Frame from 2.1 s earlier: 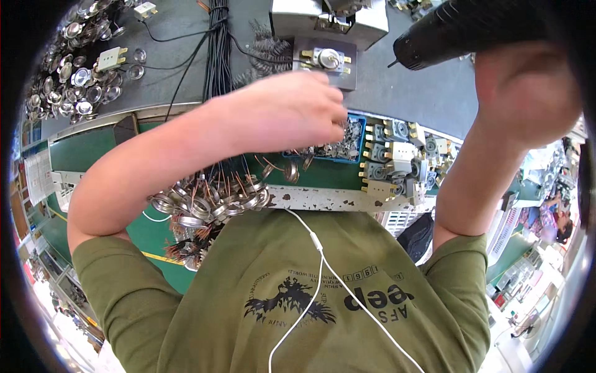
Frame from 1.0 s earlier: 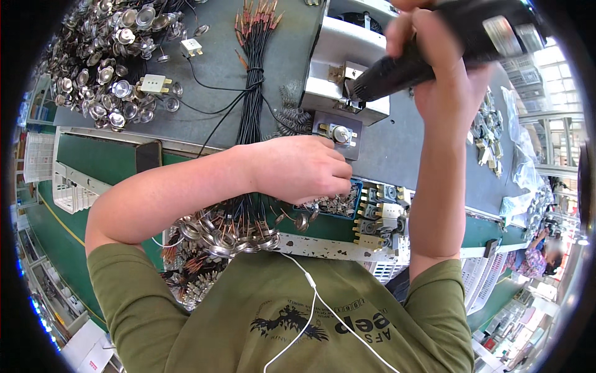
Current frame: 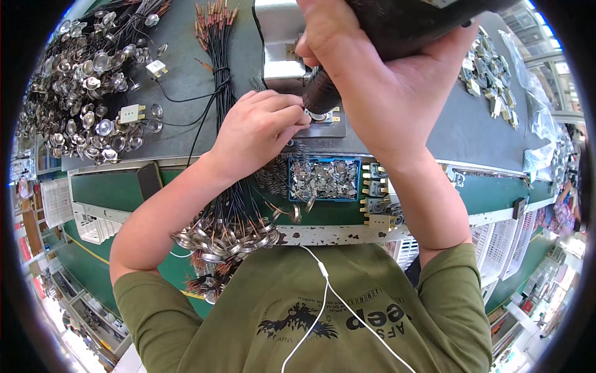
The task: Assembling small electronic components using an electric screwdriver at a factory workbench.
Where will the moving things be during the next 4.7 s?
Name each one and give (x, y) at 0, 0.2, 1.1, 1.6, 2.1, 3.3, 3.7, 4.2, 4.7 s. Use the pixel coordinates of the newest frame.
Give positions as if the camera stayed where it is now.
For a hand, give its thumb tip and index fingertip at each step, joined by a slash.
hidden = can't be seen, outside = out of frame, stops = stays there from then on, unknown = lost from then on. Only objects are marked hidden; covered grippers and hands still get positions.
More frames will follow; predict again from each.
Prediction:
black electric screwdriver: (391, 28) (364, 26) (358, 23) (423, 23) (412, 13) stops
thermostat with metal disc attached: (321, 115) (321, 115) (326, 114) (326, 115) (306, 90) (204, 34) stops
thermostat body with brass terminals: hidden hidden hidden hidden hidden (417, 104) (347, 116) (324, 111) (326, 114)
left hand: (300, 127)/(301, 122) (300, 126)/(301, 121) (311, 125)/(302, 109) (315, 134)/(313, 112) (278, 99)/(280, 74) (235, 94)/(238, 79) (219, 86)/(224, 65) (214, 97)/(214, 75) (209, 119)/(215, 105)
right hand: (296, 9)/outside outside (266, 42)/(277, 12) outside (470, 17)/outside (414, 117)/(424, 83) (347, 134)/(340, 115) (336, 121)/(327, 106) (303, 207)/(305, 197)

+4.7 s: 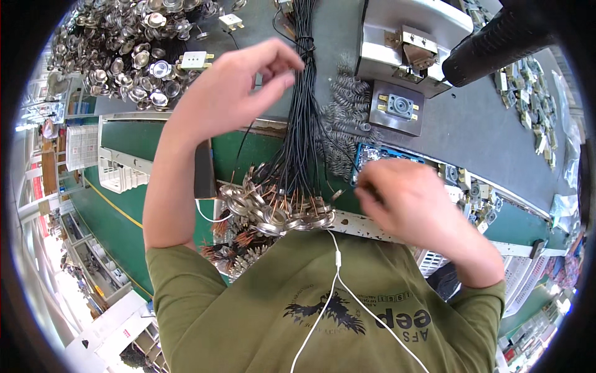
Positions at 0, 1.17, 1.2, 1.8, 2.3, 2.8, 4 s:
round metal sensor disc on black lead: hidden (436, 157) (437, 157) (439, 161) (432, 141) (434, 128) (401, 145)
left hand: (288, 83)/(295, 71) (385, 107)/(394, 97) (387, 107)/(396, 99) (394, 109)/(396, 103) (376, 141)/(386, 128) (380, 130)/(377, 120) (374, 155)/(377, 135)
right hand: (364, 194)/(369, 184) (412, 152)/(412, 129) (411, 153)/(413, 129) (416, 166)/(418, 137) (422, 152)/(417, 126) (432, 131)/(425, 106) (412, 154)/(401, 128)

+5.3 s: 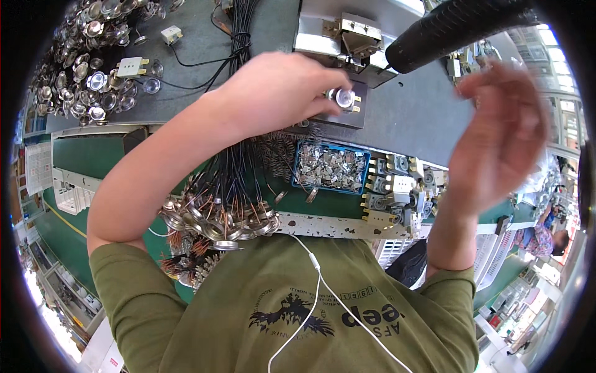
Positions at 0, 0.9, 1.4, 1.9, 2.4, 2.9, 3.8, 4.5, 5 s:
black electric screwdriver: (461, 26) (478, 30) (479, 24) (466, 9) (466, 12) (477, 68) (454, 51) (441, 78) (495, 88)
left hand: (333, 111)/(339, 90) (327, 110)/(334, 91) (329, 109)/(336, 91) (328, 110)/(335, 92) (327, 111)/(338, 92) (329, 106)/(336, 87) (327, 106)/(337, 87) (331, 111)/(347, 88) (330, 177)/(328, 175)

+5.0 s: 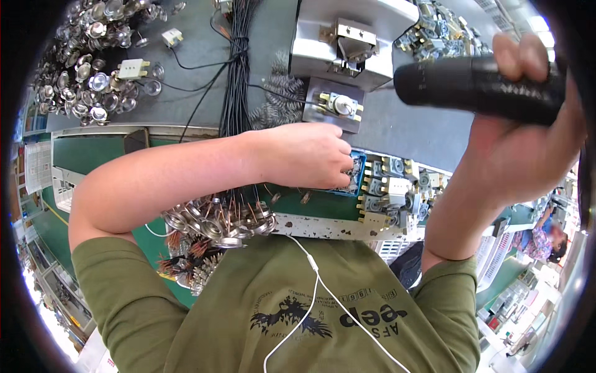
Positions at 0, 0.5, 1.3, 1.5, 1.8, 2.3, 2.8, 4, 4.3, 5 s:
black electric screwdriver: (489, 88) (486, 43) (456, 28) (472, 57) (470, 64) (443, 45) (407, 31) (456, 70) (447, 3) (447, 3)
thermostat body with brass terminals: (340, 105) (340, 105) (340, 105) (340, 105) (340, 105) (340, 105) (340, 105) (344, 102) (342, 116) (244, 72)
left hand: (326, 179)/(325, 177) (327, 179)/(336, 176) (320, 109)/(318, 100) (327, 118)/(321, 106) (323, 113)/(324, 105) (314, 111)/(314, 103) (311, 111)/(312, 105) (330, 110)/(346, 91) (315, 119)/(342, 104) (261, 86)/(268, 75)

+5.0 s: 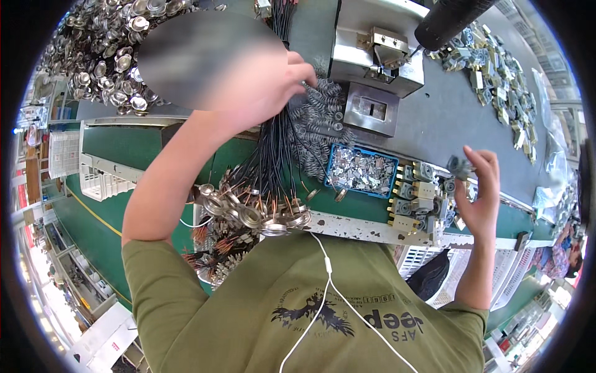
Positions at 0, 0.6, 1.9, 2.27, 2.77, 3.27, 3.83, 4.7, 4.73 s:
thermostat body with brass terminals: (280, 74) (204, 51) stops
thermostat body with brass terminals: (459, 168) (392, 112) (375, 106) stops
round metal sensor disc on black lead: (341, 195) (341, 195) (341, 195) (360, 184) (386, 170) (412, 155) (406, 159) (394, 133) (393, 132)
left hand: (301, 89)/(308, 79) (315, 87)/(316, 73) (281, 54)/(291, 36) (260, 78)/(270, 67) (295, 117)/(296, 108) (365, 103)/(366, 94) (368, 113)/(370, 104) (345, 122)/(342, 116) (344, 121)/(342, 113)
right hand: (457, 182)/(457, 152) (399, 132)/(406, 117) (343, 109)/(347, 93) (341, 156)/(345, 145) (378, 163)/(373, 145) (386, 152)/(386, 126) (387, 169)/(391, 143) (401, 132)/(376, 117) (400, 130)/(375, 116)

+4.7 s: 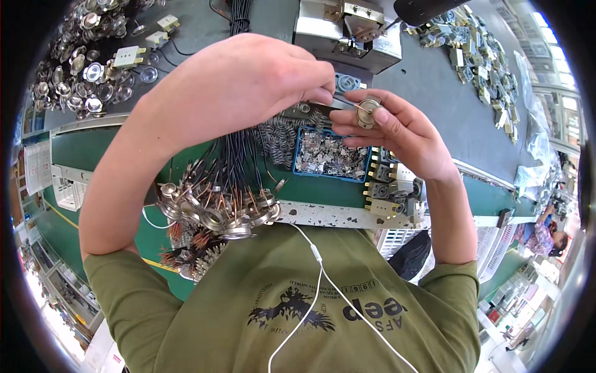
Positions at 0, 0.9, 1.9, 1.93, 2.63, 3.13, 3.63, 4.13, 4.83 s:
black electric screwdriver: (426, 6) (426, 6) (426, 6) (426, 6) (510, 50) (485, 11) (485, 6) outside (489, 41)
round metal sensor disc on black lead: (368, 113) (352, 113) (348, 87) stops
left hand: (311, 102)/(308, 93) (301, 102)/(306, 96) (334, 100)/(346, 80) (334, 99)/(343, 79) (329, 95)/(334, 75) (330, 95)/(329, 80) (331, 94)/(330, 82) (330, 96)/(338, 78) (331, 92)/(333, 77)
right hand: (375, 110)/(346, 95) (360, 101)/(344, 95) (465, 70)/(470, 35) (501, 67)/(510, 34) unknown

